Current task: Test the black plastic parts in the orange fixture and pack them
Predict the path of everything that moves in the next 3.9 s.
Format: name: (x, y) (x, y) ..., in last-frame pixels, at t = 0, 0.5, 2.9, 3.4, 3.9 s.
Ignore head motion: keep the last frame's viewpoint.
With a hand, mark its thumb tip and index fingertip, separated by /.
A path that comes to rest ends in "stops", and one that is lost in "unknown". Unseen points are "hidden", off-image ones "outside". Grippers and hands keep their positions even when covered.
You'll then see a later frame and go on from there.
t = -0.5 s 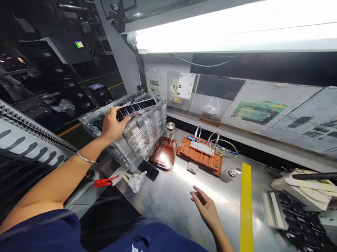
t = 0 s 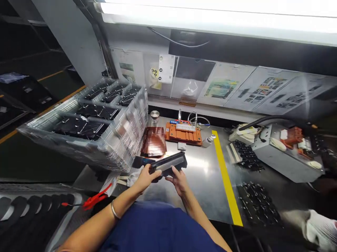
black plastic part: (168, 165) (152, 143) hidden hidden hidden
left hand: (163, 170)/(158, 168) (128, 187)/(129, 182) unknown
right hand: (173, 168)/(169, 165) (152, 138)/(154, 138) unknown

